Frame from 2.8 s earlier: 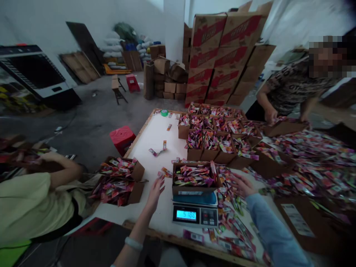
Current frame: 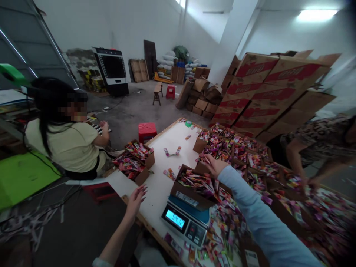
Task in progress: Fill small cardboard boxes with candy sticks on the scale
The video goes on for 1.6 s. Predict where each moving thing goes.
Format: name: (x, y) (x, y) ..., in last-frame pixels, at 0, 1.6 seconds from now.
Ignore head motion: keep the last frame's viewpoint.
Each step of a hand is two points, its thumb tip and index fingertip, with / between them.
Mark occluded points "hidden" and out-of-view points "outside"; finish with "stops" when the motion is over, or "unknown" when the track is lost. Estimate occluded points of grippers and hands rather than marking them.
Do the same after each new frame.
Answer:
left hand: (145, 188)/(145, 187) (156, 191)/(154, 189)
right hand: (204, 162)/(204, 157) (238, 208)/(238, 206)

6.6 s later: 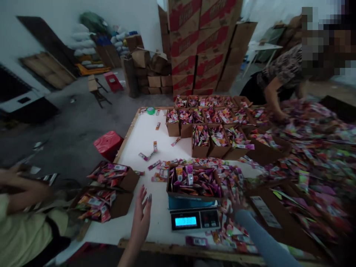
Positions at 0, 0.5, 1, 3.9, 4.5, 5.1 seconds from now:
green and white candy stick packets: hidden hidden hidden (200, 157) (193, 174) (173, 207)
left hand: (149, 200)/(143, 188) (149, 249)/(137, 236) (169, 206)/(161, 192) (128, 258)/(125, 240) (127, 258)/(125, 241) (169, 225)/(166, 200)

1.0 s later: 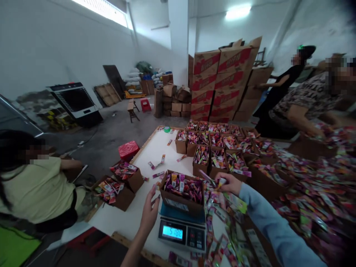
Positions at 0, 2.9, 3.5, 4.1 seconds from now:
green and white candy stick packets: hidden (191, 167) (184, 182) (159, 189)
left hand: (158, 197)/(156, 187) (121, 225)/(122, 216) (120, 225)/(121, 216) (153, 197)/(156, 187)
right hand: (216, 191)/(214, 185) (192, 172)/(190, 173) (188, 185)/(191, 182) (157, 195)/(161, 199)

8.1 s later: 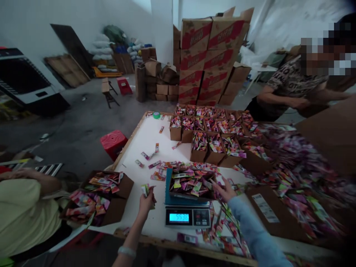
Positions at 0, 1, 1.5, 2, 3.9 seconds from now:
green and white candy stick packets: (146, 191) (188, 182) (184, 183) (184, 183) hidden
left hand: (154, 188)/(153, 194) (196, 186)/(192, 172) (162, 196)/(159, 181) (163, 188)/(160, 175) (157, 205)/(158, 197)
right hand: (214, 183)/(220, 176) (233, 205)/(234, 195) (231, 202)/(226, 201) (213, 174)/(209, 168) (228, 167)/(227, 164)

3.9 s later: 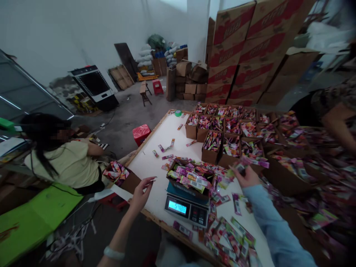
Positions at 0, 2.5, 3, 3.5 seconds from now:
left hand: (153, 183)/(155, 179) (162, 169)/(164, 168) (165, 170)/(166, 166) (169, 174)/(170, 164)

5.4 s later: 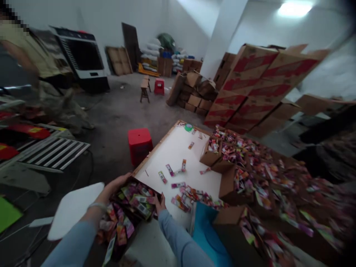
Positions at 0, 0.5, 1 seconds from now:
left hand: (136, 170)/(134, 175) (154, 193)/(154, 185) (191, 229)/(188, 217)

